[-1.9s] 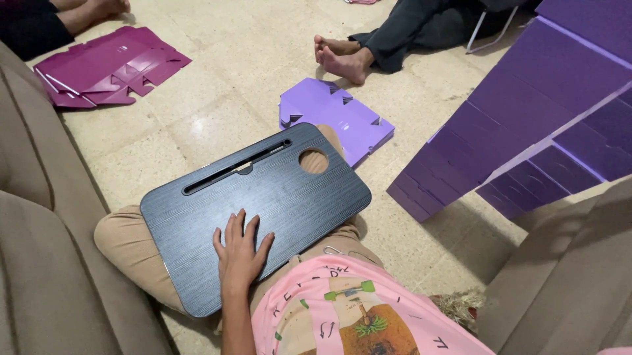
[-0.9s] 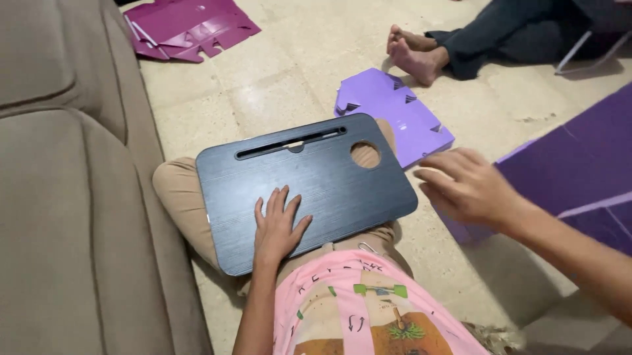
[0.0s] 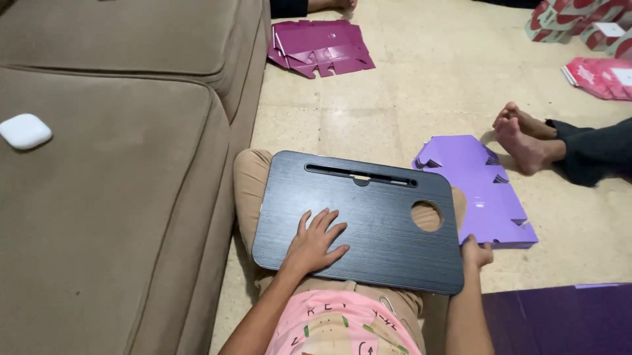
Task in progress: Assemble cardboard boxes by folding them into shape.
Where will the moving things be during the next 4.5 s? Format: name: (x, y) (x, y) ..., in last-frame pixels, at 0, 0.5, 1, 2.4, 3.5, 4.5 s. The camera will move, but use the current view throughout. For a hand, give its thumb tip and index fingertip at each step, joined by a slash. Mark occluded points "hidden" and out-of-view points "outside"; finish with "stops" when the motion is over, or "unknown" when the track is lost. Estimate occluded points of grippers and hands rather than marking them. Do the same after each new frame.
light purple cardboard box blank with grey inside: (476, 191) (475, 191) (482, 187) (385, 175) (358, 197) (323, 197)
left hand: (347, 249)/(345, 227) (348, 249)/(347, 228) (350, 249)/(347, 228) (345, 241)/(322, 197) (346, 247)/(347, 228) (352, 252)/(357, 231)
right hand: (469, 235)/(478, 241) (485, 230)/(493, 247) (505, 224)/(502, 224) (366, 228)/(359, 221) (365, 239)/(365, 228) (359, 252)/(357, 241)

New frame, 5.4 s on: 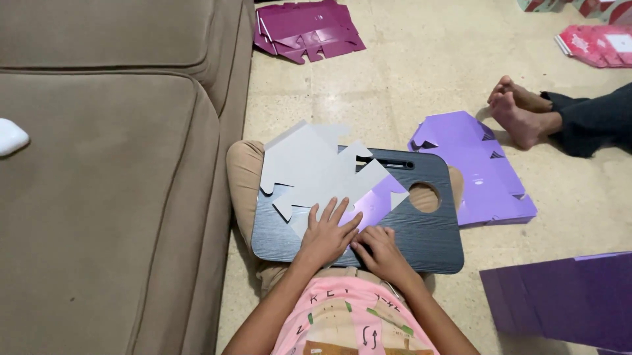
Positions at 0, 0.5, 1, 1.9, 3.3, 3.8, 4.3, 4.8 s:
light purple cardboard box blank with grey inside: (328, 185) (329, 185) (329, 186) (329, 187) (353, 211) (352, 209) (348, 206) (347, 206)
left hand: (357, 231)/(362, 216) (356, 231)/(361, 215) (359, 234)/(362, 216) (360, 236)/(361, 217) (333, 202)/(335, 205) (354, 223)/(358, 210) (354, 218)/(360, 200) (355, 218)/(360, 201)
right hand: (353, 247)/(356, 247) (356, 242)/(359, 242) (366, 230)/(369, 231) (389, 206)/(393, 210) (393, 207)/(397, 205) (382, 210)/(389, 206) (343, 251)/(346, 250) (365, 235)/(367, 235)

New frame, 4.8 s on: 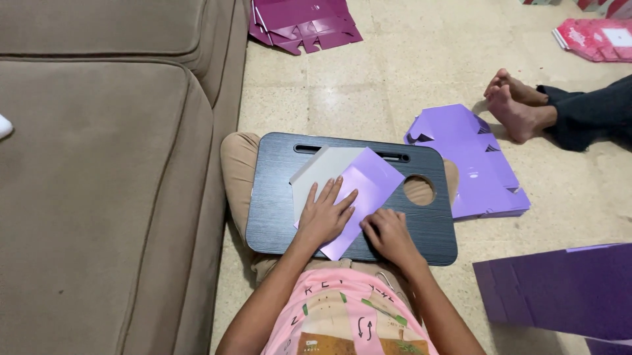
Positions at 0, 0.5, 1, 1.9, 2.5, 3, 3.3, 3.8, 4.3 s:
left hand: (354, 208)/(358, 191) (354, 209)/(358, 191) (355, 210)/(358, 191) (354, 209)/(353, 190) (349, 207)/(340, 188) (351, 202)/(340, 183) (342, 217)/(362, 194) (314, 196)/(289, 168) (285, 186)/(288, 167)
right hand: (363, 225)/(365, 225) (358, 235)/(362, 236) (352, 238)/(357, 239) (375, 191)/(383, 199) (385, 187)/(393, 188) (383, 189)/(386, 190) (381, 188)/(379, 189) (435, 187)/(417, 178) (409, 191)/(412, 173)

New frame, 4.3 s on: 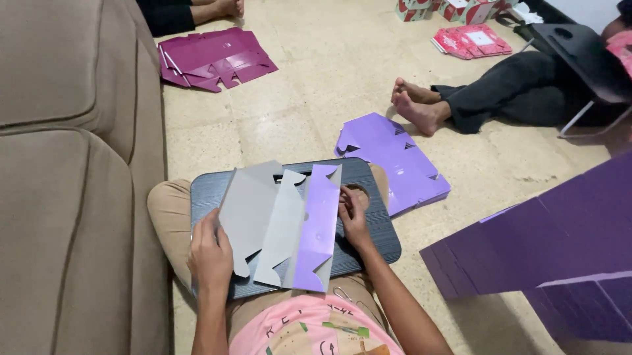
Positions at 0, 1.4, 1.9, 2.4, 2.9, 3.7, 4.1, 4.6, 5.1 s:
light purple cardboard box blank with grey inside: (282, 227) (307, 222) (286, 208) (258, 207) (267, 211) (276, 208) (280, 205) (287, 203) (294, 200)
left hand: (218, 231)/(216, 211) (268, 233)/(268, 228) (268, 233)/(262, 227) (282, 238)/(286, 237) (295, 243)/(300, 259) (295, 235)/(297, 259) (293, 236)/(294, 259) (290, 232)/(289, 258) (281, 229)/(288, 256)
right hand: (340, 204)/(341, 186) (362, 204)/(361, 179) (362, 197)/(360, 184) (300, 251)/(296, 248) (308, 236)/(305, 253) (309, 235)/(306, 252) (307, 236)/(304, 254) (305, 236)/(305, 254) (311, 230)/(309, 248)

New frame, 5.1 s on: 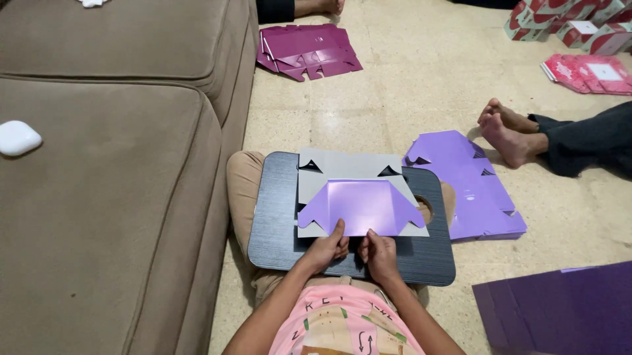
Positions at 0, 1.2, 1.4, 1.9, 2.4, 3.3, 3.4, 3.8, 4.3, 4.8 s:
light purple cardboard box blank with grey inside: (359, 195) (357, 198) (343, 212) (360, 212) (352, 213) (373, 212) (376, 213) (369, 210) (377, 211) (385, 206)
left hand: (341, 219)/(341, 247) (299, 202)/(325, 206) (289, 206)/(326, 203) (274, 213)/(326, 198) (318, 213)/(335, 216) (317, 205)/(336, 209) (313, 202)/(335, 206) (299, 207)/(328, 217) (316, 204)/(337, 213) (340, 224)/(352, 223)
right hand: (369, 229)/(362, 245) (385, 230)/(384, 246) (388, 235)/(392, 249) (414, 215)/(416, 218) (364, 243)/(373, 213) (455, 223)/(473, 206) (460, 225)/(471, 214) (329, 297)/(323, 298) (337, 247)/(333, 254) (359, 225)/(351, 247)

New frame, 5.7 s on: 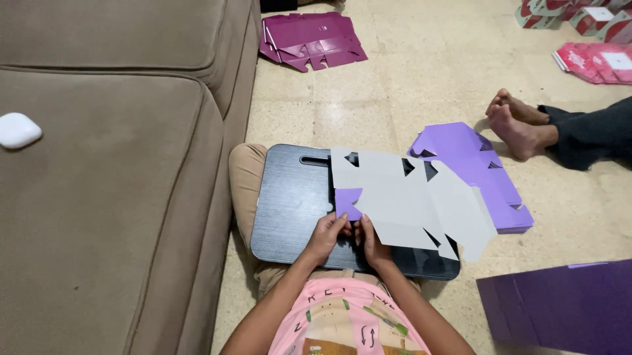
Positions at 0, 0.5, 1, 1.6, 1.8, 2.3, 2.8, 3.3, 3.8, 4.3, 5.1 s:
light purple cardboard box blank with grey inside: (407, 202) (406, 200) (404, 199) (406, 201) (403, 201) (400, 196) (389, 194) (384, 198) (381, 202) (374, 201) (365, 200)
left hand: (347, 212)/(352, 224) (348, 213)/(350, 227) (348, 214)/(350, 234) (346, 213)/(347, 235) (336, 204)/(333, 226) (343, 212)/(343, 231) (363, 225)/(357, 222) (347, 220)/(347, 230) (345, 216)/(343, 235) (350, 217)/(352, 234) (346, 214)/(347, 231)
right hand: (366, 212)/(355, 225) (365, 213)/(355, 227) (358, 216)/(353, 229) (351, 217)/(350, 235) (358, 220)/(350, 227) (367, 213)/(360, 228) (360, 217)/(357, 242) (361, 218)/(357, 235) (360, 220)/(355, 236) (356, 223)/(353, 241) (360, 217)/(354, 237)

